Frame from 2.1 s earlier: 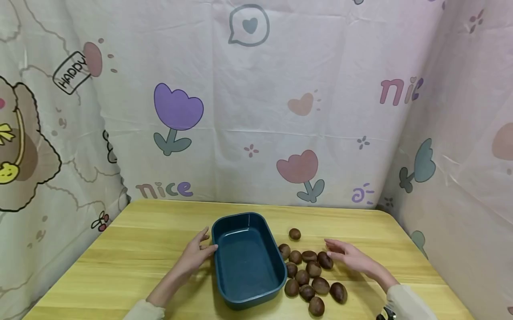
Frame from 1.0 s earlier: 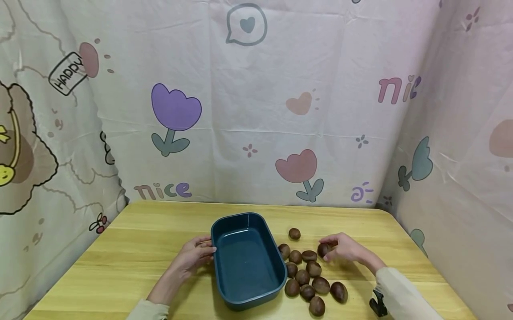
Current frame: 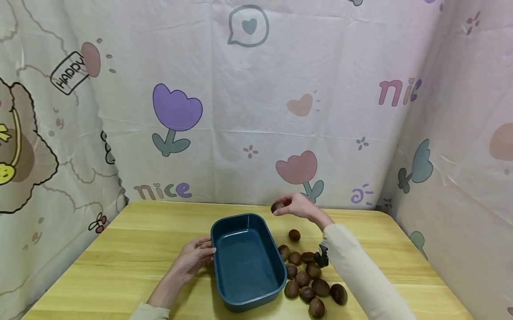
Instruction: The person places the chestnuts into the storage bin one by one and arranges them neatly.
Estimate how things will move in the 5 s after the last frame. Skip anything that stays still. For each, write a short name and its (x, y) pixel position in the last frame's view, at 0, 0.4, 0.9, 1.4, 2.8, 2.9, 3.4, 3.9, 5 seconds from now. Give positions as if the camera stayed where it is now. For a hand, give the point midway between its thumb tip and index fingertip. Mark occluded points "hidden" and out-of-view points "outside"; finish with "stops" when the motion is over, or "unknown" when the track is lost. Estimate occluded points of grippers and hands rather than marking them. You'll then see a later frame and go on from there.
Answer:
dark brown chestnut: (277, 207) (262, 204) (241, 207) (229, 221) (225, 239) stops
right hand: (270, 210) (253, 209) (232, 210) (221, 223) (216, 241) (215, 240) (219, 223) (242, 201) (276, 241)

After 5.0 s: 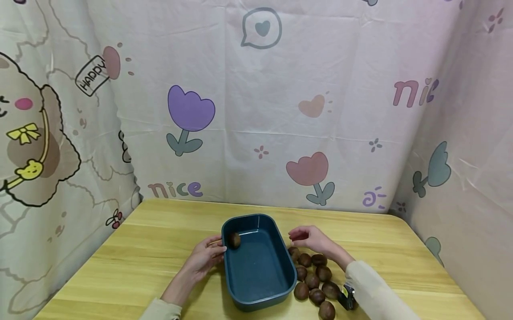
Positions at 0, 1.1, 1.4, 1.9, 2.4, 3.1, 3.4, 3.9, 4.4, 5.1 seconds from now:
brown chestnut: (294, 254) (295, 253) (294, 252) (294, 243) (288, 223) (270, 211) (261, 209) (247, 215) (243, 221) (246, 232)
right hand: (286, 241) (286, 259) (286, 258) (288, 245) (283, 225) (262, 214) (256, 210) (240, 217) (235, 222) (239, 231)

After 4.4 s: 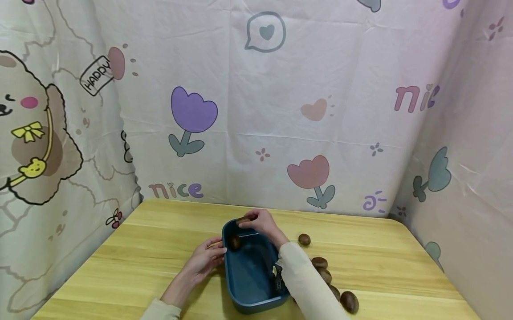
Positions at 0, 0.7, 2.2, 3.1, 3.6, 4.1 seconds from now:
brown chestnut: (244, 222) (247, 234) stops
right hand: (235, 223) (240, 233) (248, 216) (291, 238) (311, 263) (325, 281)

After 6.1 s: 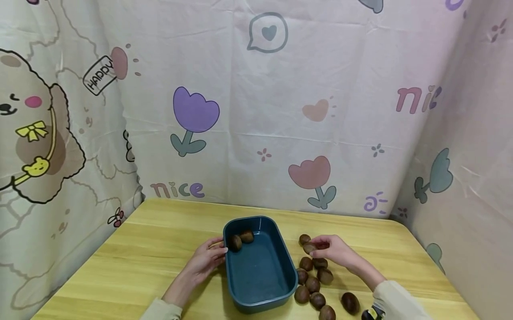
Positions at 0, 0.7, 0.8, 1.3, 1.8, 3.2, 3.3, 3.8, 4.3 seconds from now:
brown chestnut: (310, 249) (282, 229) (278, 228) (262, 229) (255, 232) (260, 236) stops
right hand: (306, 252) (277, 231) (273, 231) (257, 233) (249, 234) (250, 227) (251, 225) (279, 219) (302, 239)

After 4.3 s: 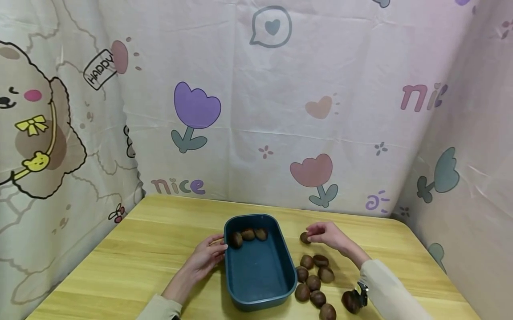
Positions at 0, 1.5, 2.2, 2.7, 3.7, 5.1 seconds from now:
flat brown chestnut: (321, 260) (320, 260) (317, 252) (305, 231) (258, 210) (239, 247)
right hand: (303, 237) (314, 261) (312, 255) (300, 233) (251, 211) (234, 250)

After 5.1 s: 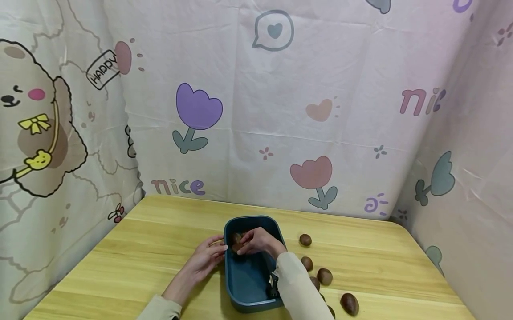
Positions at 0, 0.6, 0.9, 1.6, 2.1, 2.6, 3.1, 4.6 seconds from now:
round brown chestnut: (325, 276) (325, 276) (325, 276) (325, 276) (325, 276) (325, 276) (325, 276) (311, 247)
right hand: (233, 251) (232, 255) (233, 253) (265, 224) (291, 247) (312, 262) (324, 276) (306, 253)

